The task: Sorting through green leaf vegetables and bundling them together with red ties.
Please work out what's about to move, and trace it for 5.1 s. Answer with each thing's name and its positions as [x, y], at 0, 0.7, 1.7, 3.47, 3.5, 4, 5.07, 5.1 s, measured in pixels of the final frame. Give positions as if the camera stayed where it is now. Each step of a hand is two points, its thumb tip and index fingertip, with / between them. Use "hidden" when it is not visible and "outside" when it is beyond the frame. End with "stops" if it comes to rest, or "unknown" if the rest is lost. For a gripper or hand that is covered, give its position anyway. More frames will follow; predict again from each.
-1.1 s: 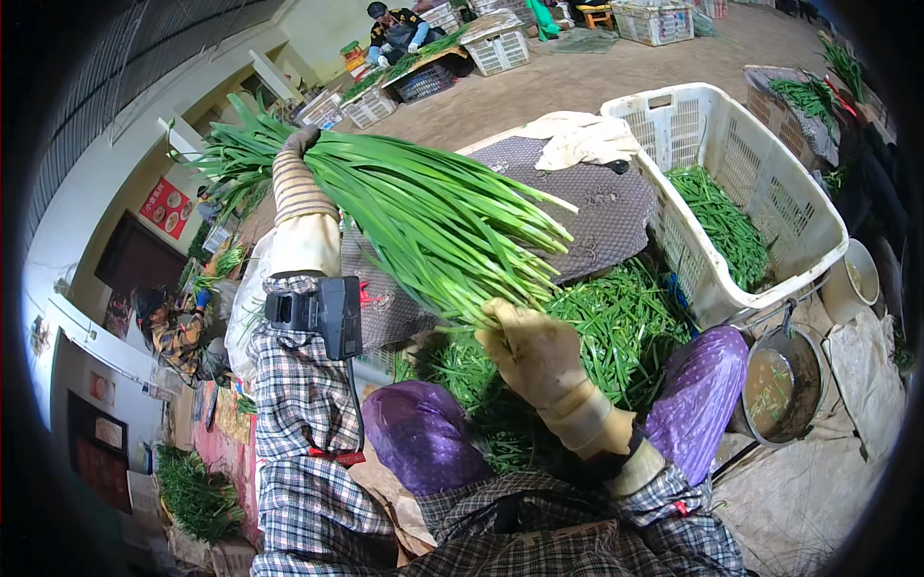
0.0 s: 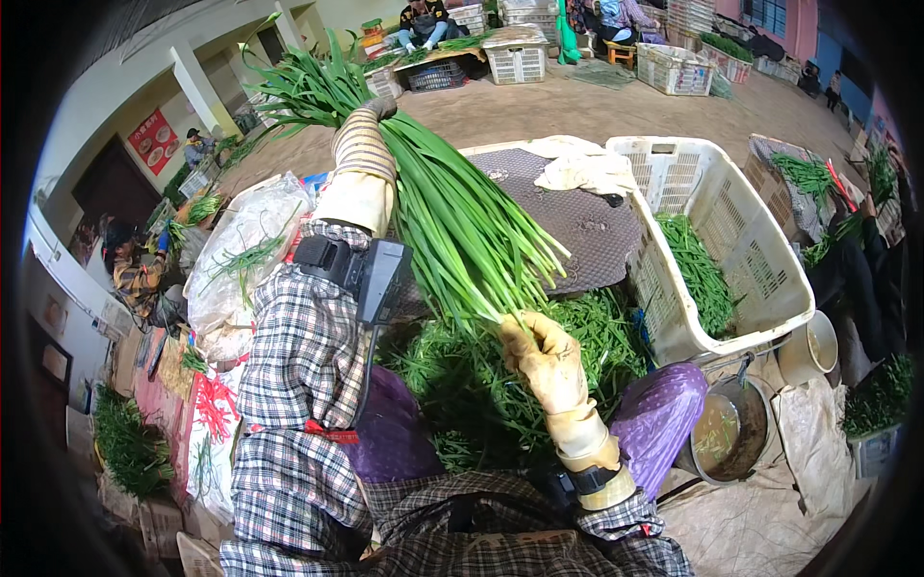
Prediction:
bunch of green garlic chives: [430, 188] [433, 181] [412, 190] [387, 238] [395, 236] [382, 201] stops
left hand: [377, 106]/[378, 127] [387, 101]/[382, 123] [386, 122]/[390, 132] [339, 123]/[356, 133] [335, 119]/[351, 130] [322, 97]/[338, 106] [303, 114]/[321, 119] [300, 119]/[319, 122]
right hand: [506, 335]/[504, 325] [472, 323]/[474, 304] [589, 391]/[588, 389] [532, 355]/[527, 370] [537, 361]/[531, 378] [490, 354]/[500, 358] [547, 386]/[551, 366] [543, 379]/[546, 353]

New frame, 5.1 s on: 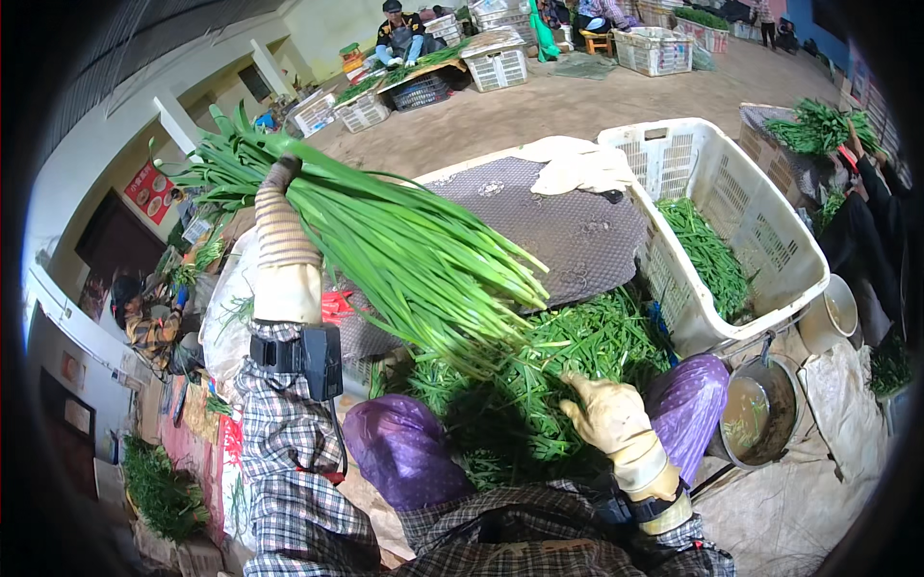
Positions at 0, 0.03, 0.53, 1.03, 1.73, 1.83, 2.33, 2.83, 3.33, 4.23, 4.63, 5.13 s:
bunch of green garlic chives: [378, 234] [376, 234] [372, 268] [509, 276] [508, 359] [506, 358] [501, 354] [499, 356] [447, 386] [453, 420] [444, 413] [429, 402]
left hand: [282, 160]/[301, 162] [279, 166]/[300, 166] [307, 165]/[321, 171] [497, 263]/[508, 236] [403, 367]/[402, 334] [445, 343]/[493, 346] [513, 386]/[521, 382] [510, 405]/[515, 394] [448, 460]/[448, 420] [436, 499]/[413, 436] [432, 488]/[426, 441] [421, 477]/[412, 430]
right hand: [570, 401]/[571, 380] [564, 395]/[565, 368] [518, 396]/[513, 377] [609, 244]/[579, 271] [548, 394]/[518, 378] [564, 404]/[530, 369] [511, 438]/[505, 426] [514, 446]/[506, 439] [514, 331]/[515, 308] [492, 350]/[507, 350] [516, 383]/[546, 366] [579, 328]/[584, 318]

